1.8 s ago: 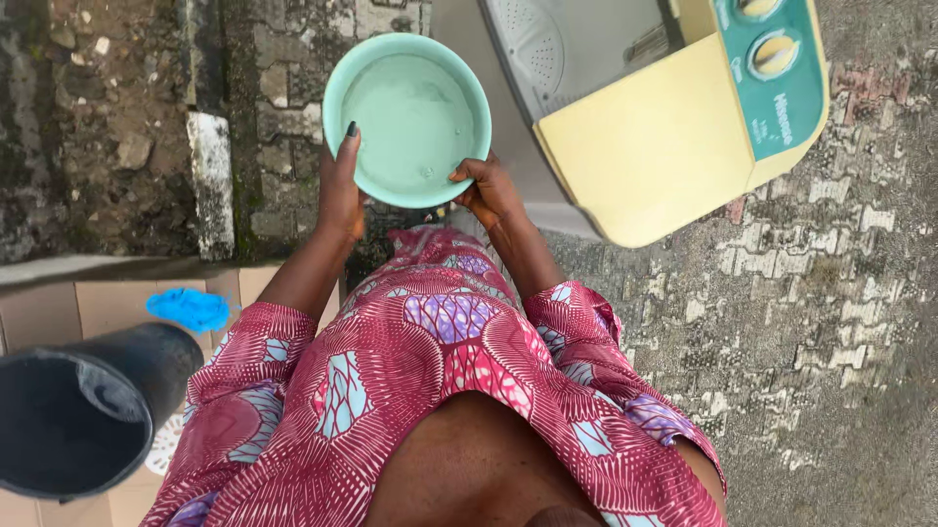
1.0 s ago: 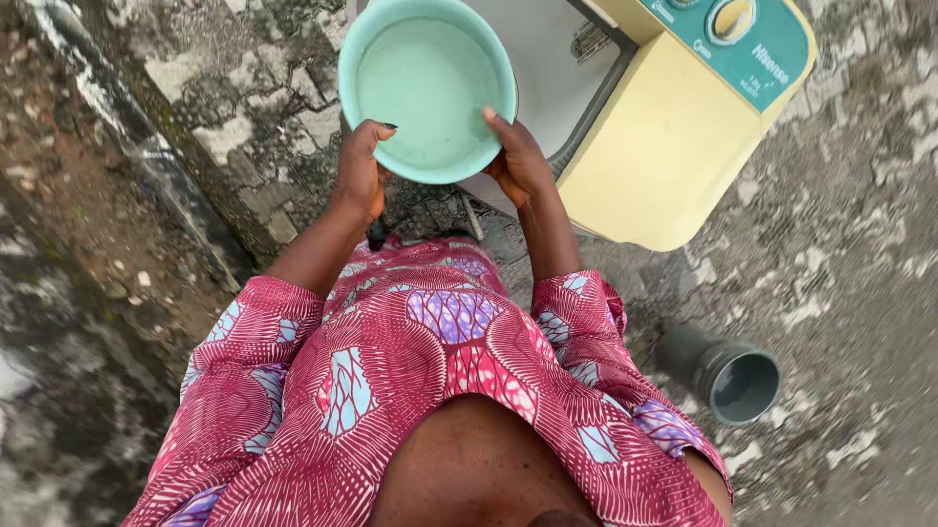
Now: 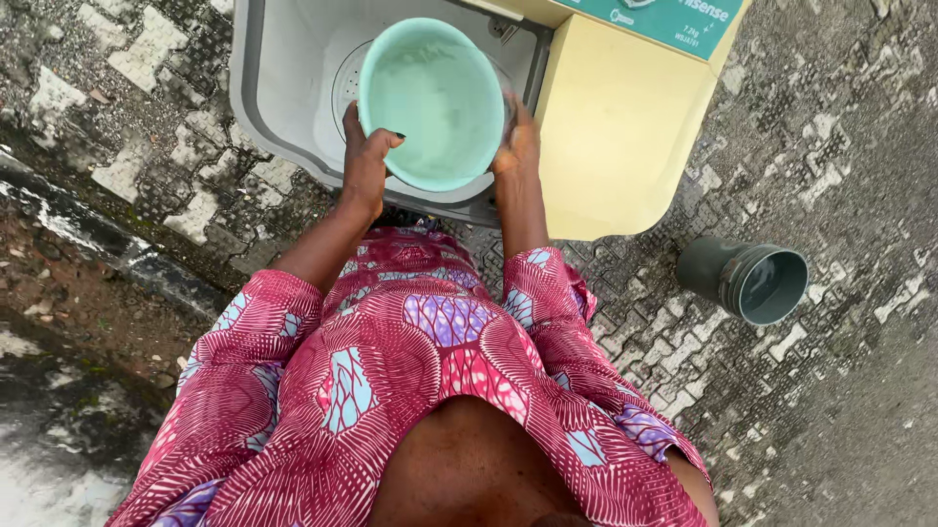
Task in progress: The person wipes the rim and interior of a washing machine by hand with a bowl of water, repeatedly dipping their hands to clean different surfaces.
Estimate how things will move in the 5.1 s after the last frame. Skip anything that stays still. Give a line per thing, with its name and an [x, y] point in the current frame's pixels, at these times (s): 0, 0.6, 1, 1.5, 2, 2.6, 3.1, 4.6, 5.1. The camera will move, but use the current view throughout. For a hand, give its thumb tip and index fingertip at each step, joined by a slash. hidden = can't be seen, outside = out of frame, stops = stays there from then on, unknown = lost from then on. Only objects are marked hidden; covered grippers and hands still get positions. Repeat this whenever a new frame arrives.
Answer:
mint green plastic bowl: [431, 105] [410, 79] [418, 86] [403, 75] [387, 67] [397, 71] [447, 105] [385, 82] [378, 66]
left hand: [392, 140]/[364, 108] [364, 111]/[369, 102] [362, 107]/[376, 92] [360, 107]/[343, 62] [350, 98]/[333, 63] [352, 100]/[366, 87] [380, 153]/[374, 156] [327, 53]/[314, 32] [321, 54]/[300, 32]
right hand: [517, 94]/[505, 91] [512, 101]/[499, 111] [480, 104]/[467, 100] [520, 59]/[499, 54] [405, 79]/[403, 98] [476, 71]/[480, 74] [488, 125]/[490, 68] [421, 116]/[439, 68] [413, 91]/[406, 98]

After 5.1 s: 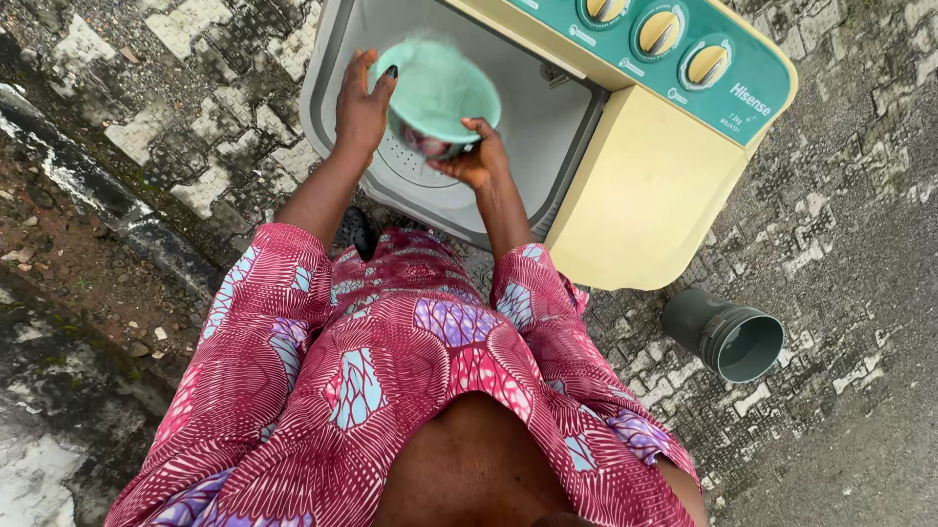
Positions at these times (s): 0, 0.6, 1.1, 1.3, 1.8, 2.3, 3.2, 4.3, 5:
mint green plastic bowl: [435, 94] [462, 152] [447, 133] [446, 120] [486, 97] [475, 131] [481, 117] [382, 120] [553, 242]
left hand: [388, 75]/[371, 50] [418, 111]/[401, 82] [406, 124]/[401, 110] [432, 132]/[391, 83] [453, 105]/[413, 73] [467, 158]/[415, 91] [425, 120]/[422, 83] [360, 78]/[371, 81] [508, 217]/[518, 193]
right hand: [464, 123]/[451, 124] [489, 183]/[496, 170] [491, 165]/[477, 155] [510, 137]/[486, 138] [573, 122]/[573, 110] [519, 147]/[501, 151] [540, 150]/[519, 130] [402, 193]/[457, 135] [561, 297]/[564, 265]

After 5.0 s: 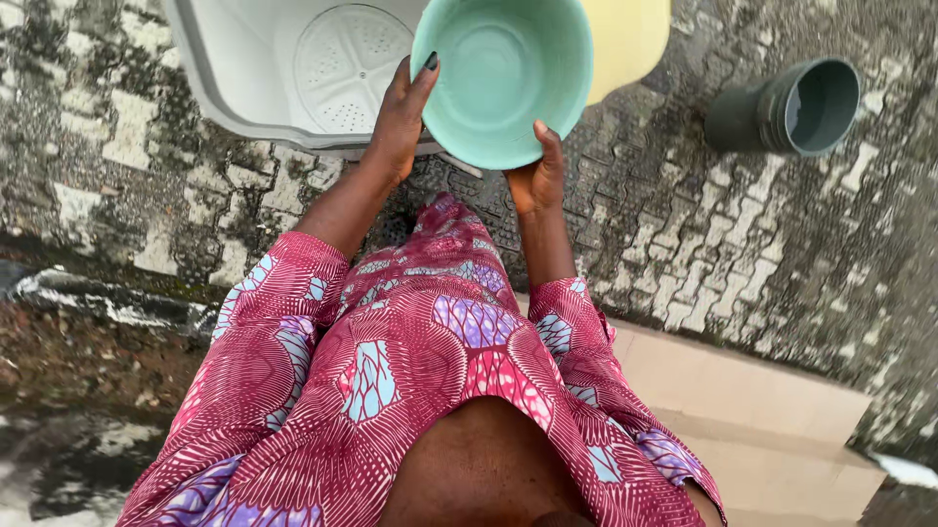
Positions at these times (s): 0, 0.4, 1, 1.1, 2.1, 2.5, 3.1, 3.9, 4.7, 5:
mint green plastic bowl: [501, 76] [674, 146] [884, 246] [893, 244] outside outside [880, 111] [796, 112] outside outside
left hand: [432, 69]/[439, 52] [609, 106]/[595, 95] [818, 175]/[798, 161] [836, 182]/[815, 167] outside outside [914, 102]/[900, 84] [858, 96]/[844, 81] outside outside
right hand: [542, 127]/[534, 102] [684, 200]/[674, 174] [865, 284]/[845, 269] [875, 283]/[854, 269] outside outside [858, 125]/[889, 130] [791, 134]/[787, 131] outside/[931, 111] outside

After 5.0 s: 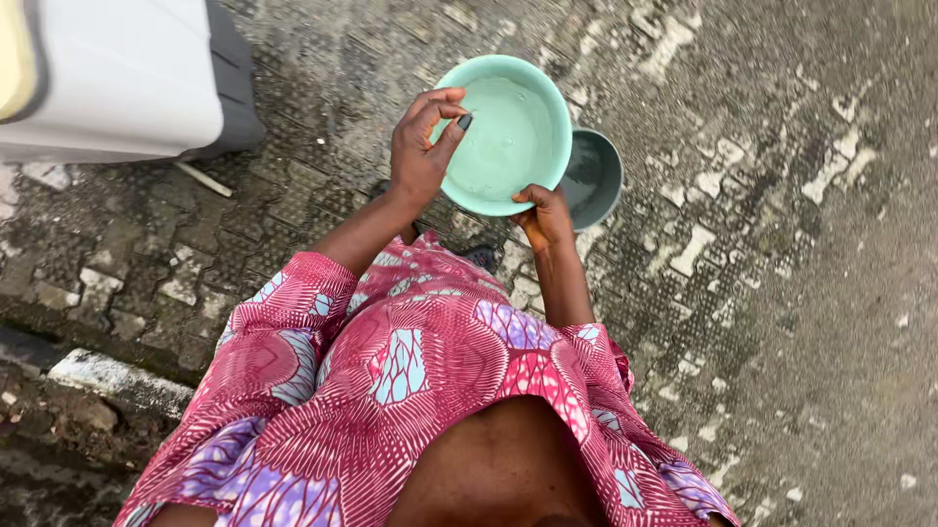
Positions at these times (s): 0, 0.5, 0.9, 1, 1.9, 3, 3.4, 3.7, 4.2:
mint green plastic bowl: [497, 135] [329, 4] outside outside outside outside stops
left hand: [464, 124]/[462, 114] outside outside outside outside outside outside outside outside
right hand: [520, 193]/[522, 177] [400, 73]/[396, 56] outside outside outside outside outside outside outside

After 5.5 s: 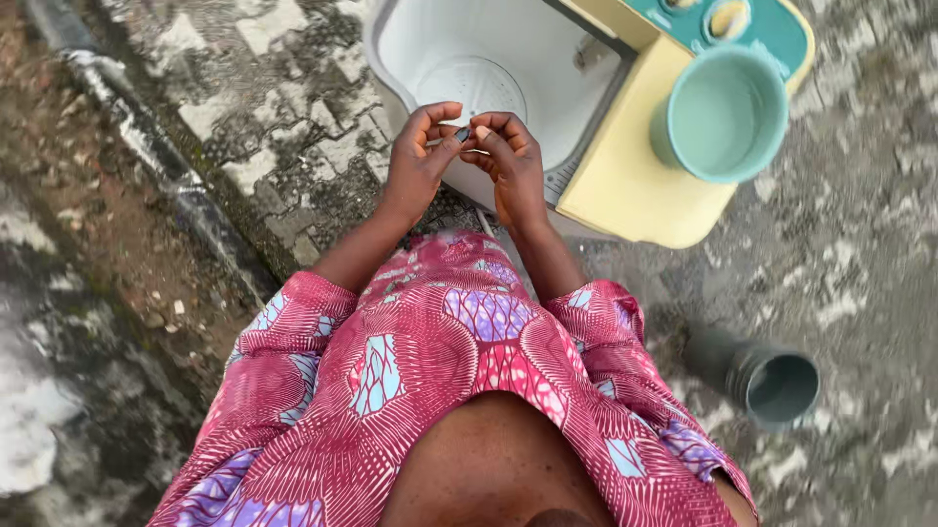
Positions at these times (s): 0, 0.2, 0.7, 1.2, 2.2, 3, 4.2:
mint green plastic bowl: [723, 114] [723, 114] [723, 114] [723, 114] [723, 114] [723, 114] [677, 74]
left hand: [460, 138]/[457, 107] [496, 130]/[499, 102] [617, 99]/[626, 73] [676, 56]/[680, 46] outside outside [621, 38]/[603, 22]
right hand: [482, 131]/[476, 125] [520, 133]/[514, 126] [719, 98]/[698, 88] [732, 137]/[714, 124] outside outside [636, 127]/[628, 124]

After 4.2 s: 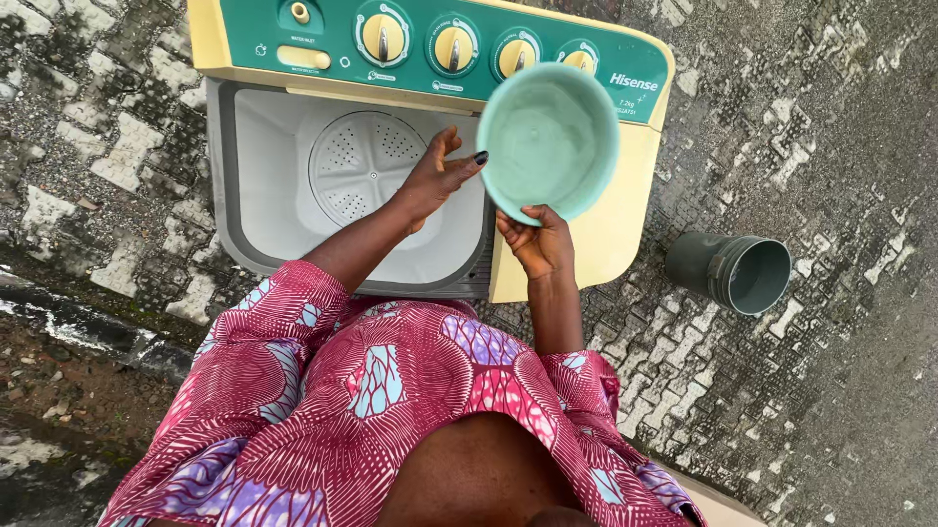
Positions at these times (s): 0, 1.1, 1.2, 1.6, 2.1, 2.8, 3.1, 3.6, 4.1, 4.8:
mint green plastic bowl: [547, 143] [392, 140] [381, 136] [382, 146] [316, 150] [305, 142] [338, 144] [388, 148] [465, 169] [517, 155]
left hand: [476, 160]/[453, 126] [365, 187]/[365, 160] [356, 191]/[350, 154] [360, 196]/[344, 155] [310, 205]/[289, 164] [298, 201]/[273, 155] [319, 199]/[301, 151] [362, 197]/[348, 154] [426, 213]/[411, 167] [474, 199]/[446, 148]
right hand: [530, 208]/[521, 203] [470, 25]/[442, 21] [485, 49]/[458, 48] [421, 89]/[395, 93] [383, 89]/[362, 95] [341, 81]/[319, 85] [392, 96]/[371, 104] [466, 114]/[444, 114] [567, 85]/[552, 63] [627, 93]/[604, 75]

